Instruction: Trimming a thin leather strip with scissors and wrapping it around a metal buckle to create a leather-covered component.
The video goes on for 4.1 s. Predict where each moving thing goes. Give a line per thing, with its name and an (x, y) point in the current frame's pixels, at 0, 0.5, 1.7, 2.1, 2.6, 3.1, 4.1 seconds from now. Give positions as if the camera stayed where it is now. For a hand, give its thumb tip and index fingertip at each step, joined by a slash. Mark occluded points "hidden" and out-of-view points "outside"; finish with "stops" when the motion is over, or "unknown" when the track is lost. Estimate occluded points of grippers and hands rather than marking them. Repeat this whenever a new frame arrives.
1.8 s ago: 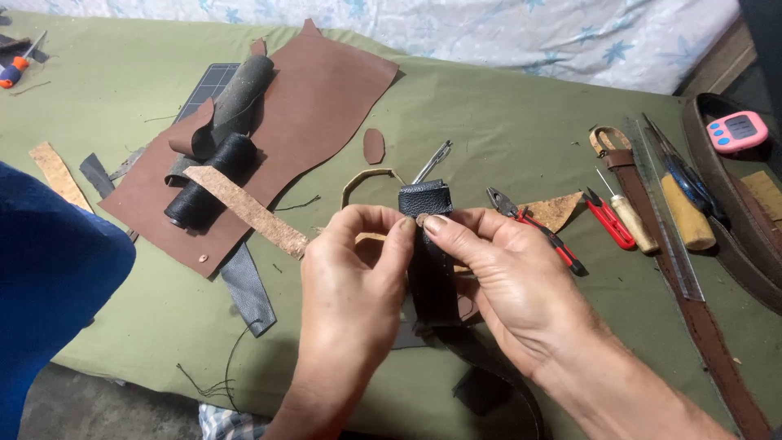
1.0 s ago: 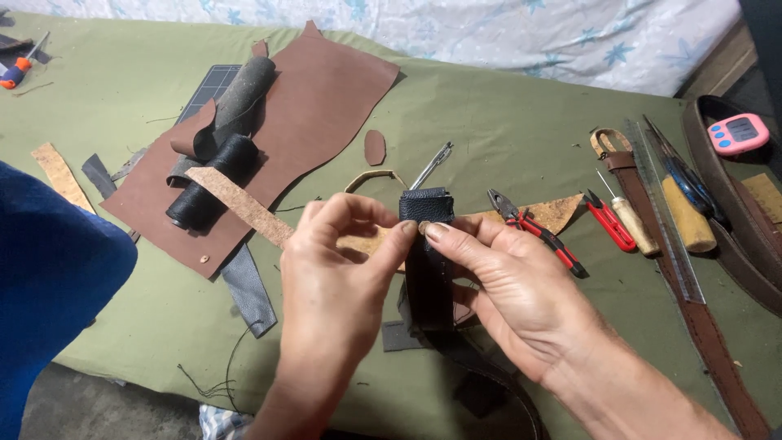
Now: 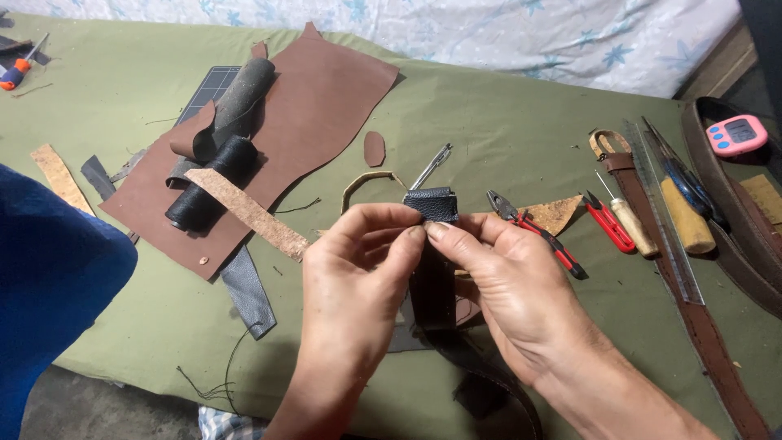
black leather belt: (435, 318) (434, 319) (429, 321) (430, 322) (429, 323) (436, 321) (446, 330)
left hand: (421, 231)/(419, 221) (420, 232)/(417, 213) (413, 225)/(404, 214) (414, 224)/(408, 216) (417, 231)/(407, 218) (430, 226)/(414, 208) (439, 239)/(443, 231)
right hand: (434, 228)/(435, 226) (438, 227)/(432, 225) (462, 208)/(440, 189) (461, 207)/(448, 200) (460, 215)/(466, 213) (476, 208)/(477, 221) (473, 207)/(509, 249)

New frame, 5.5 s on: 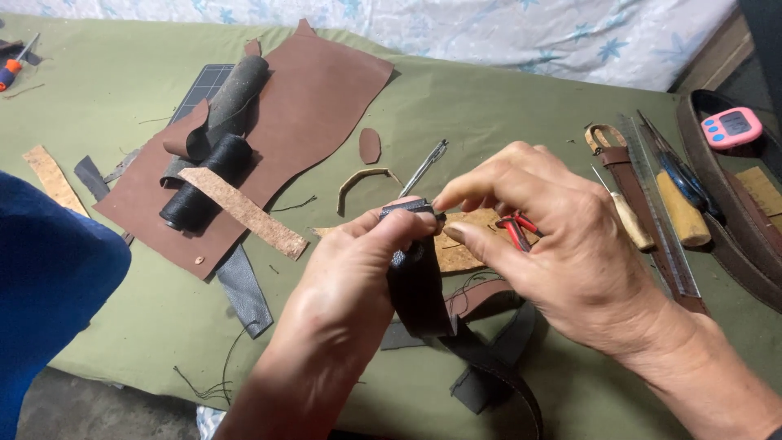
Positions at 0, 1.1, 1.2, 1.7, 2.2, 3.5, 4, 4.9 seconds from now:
left hand: (428, 216)/(441, 223) (443, 226)/(439, 205) (446, 228)/(442, 203) (435, 218)/(438, 208) (428, 212)/(430, 207) (442, 225)/(433, 194) (436, 221)/(434, 198) (424, 217)/(442, 218)
right hand: (452, 227)/(443, 208) (462, 213)/(486, 247) (463, 212)/(494, 250) (451, 205)/(454, 212) (456, 199)/(446, 209) (452, 221)/(453, 239) (451, 228)/(456, 242) (458, 216)/(471, 240)

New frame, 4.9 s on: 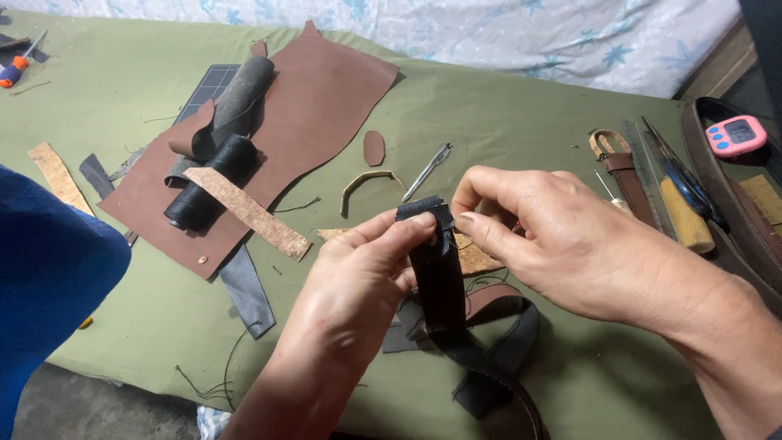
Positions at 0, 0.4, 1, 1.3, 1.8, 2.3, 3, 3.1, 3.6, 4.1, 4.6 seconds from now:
left hand: (430, 218)/(448, 220) (432, 215)/(438, 217) (432, 213)/(448, 212) (428, 213)/(441, 204) (434, 223)/(439, 203) (437, 215)/(439, 194) (425, 214)/(425, 217) (426, 218)/(424, 219) (422, 220)/(428, 220) (417, 209)/(428, 192) (431, 215)/(436, 222)
right hand: (464, 218)/(477, 243) (462, 203)/(463, 237) (453, 212)/(458, 224) (446, 213)/(453, 223) (446, 225)/(475, 246) (444, 222)/(463, 237) (451, 215)/(448, 232) (451, 217)/(449, 228) (447, 224)/(446, 232) (446, 221)/(443, 225) (447, 213)/(443, 224)

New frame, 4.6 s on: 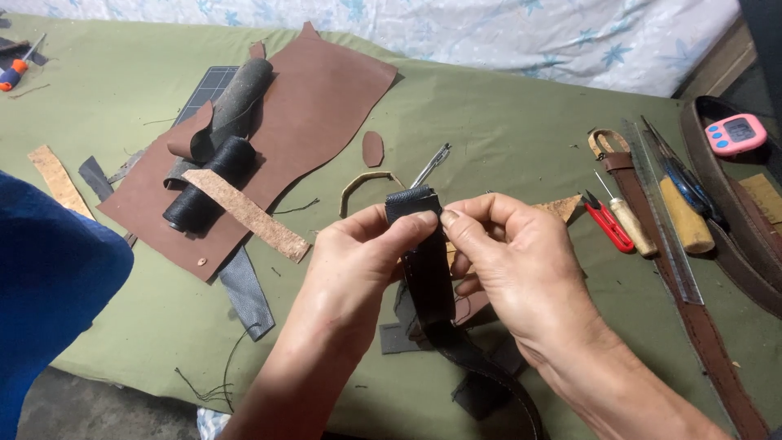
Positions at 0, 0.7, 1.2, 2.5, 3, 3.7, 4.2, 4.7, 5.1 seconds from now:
black leather belt: (436, 318) (433, 318) (434, 319) (465, 320) (456, 309) (456, 339) (456, 325) (458, 325) (470, 306)
thin bent tan leather strip: (360, 177) (360, 177) (360, 177) (369, 174) (360, 134) (354, 163) (376, 161) (369, 171) (359, 180)
left hand: (431, 216)/(436, 223) (433, 213)/(434, 212) (436, 216)/(435, 224) (351, 185)/(358, 186) (370, 155)/(363, 148) (378, 179)/(359, 171) (406, 181)/(396, 164) (375, 160)/(380, 151) (361, 172)/(360, 158)
right hand: (447, 214)/(442, 225) (441, 217)/(443, 223) (452, 221)/(452, 224) (493, 225)/(488, 226) (487, 210)/(477, 208) (473, 224)/(478, 228) (506, 205)/(505, 200) (503, 210)/(504, 206) (516, 179)/(518, 179)

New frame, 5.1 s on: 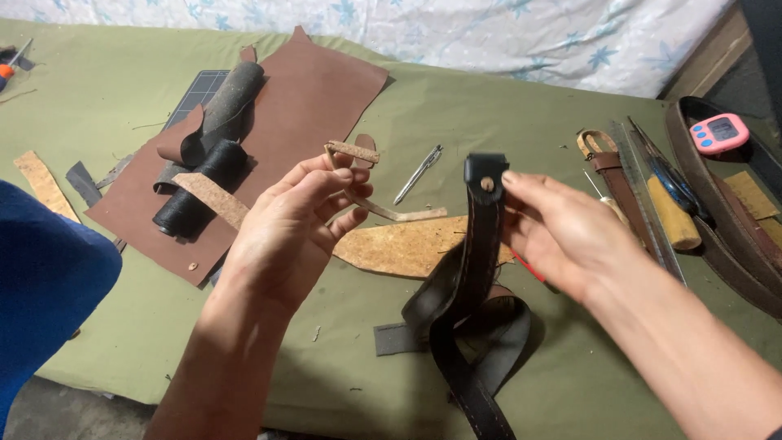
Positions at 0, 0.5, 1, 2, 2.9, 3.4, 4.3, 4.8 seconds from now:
black leather belt: (462, 308) (447, 299) (456, 298) (463, 297) (464, 290) (469, 296) (461, 285) (459, 284)
thin bent tan leather strip: (348, 183) (350, 147) (356, 154) (356, 176) (351, 185) (354, 190) (353, 183) (345, 181)
left hand: (351, 176)/(350, 162) (348, 157)/(357, 152) (364, 172)/(367, 159) (363, 191)/(369, 179) (358, 199)/(364, 190) (361, 204)/(364, 197) (362, 196)/(364, 192) (355, 194)/(357, 189)
right hand: (505, 181)/(507, 181) (460, 192)/(465, 192) (459, 202)/(462, 202) (457, 182)/(467, 189) (460, 175)/(472, 175) (462, 183)/(476, 181) (459, 180)/(460, 180) (462, 176)/(460, 177)

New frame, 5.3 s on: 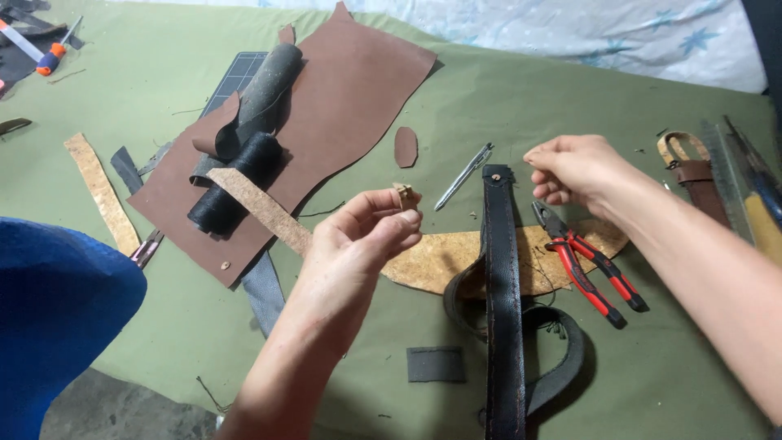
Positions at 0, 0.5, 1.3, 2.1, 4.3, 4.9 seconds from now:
thin bent tan leather strip: (406, 196) (470, 212) (462, 215) (463, 183) (474, 169) (442, 162)
large scissors with black and blue handles: (758, 177) (758, 177) (758, 177) (758, 177) outside (575, 278)
left hand: (415, 217)/(419, 203) (479, 235)/(481, 221) (473, 240)/(471, 226) (461, 200)/(471, 190) (459, 175)/(489, 177) (431, 173)/(443, 167)
right hand: (529, 159)/(528, 163) (558, 241)/(539, 243) (573, 267)/(598, 252) (646, 254)/(662, 239) outside (508, 329)/(562, 352)

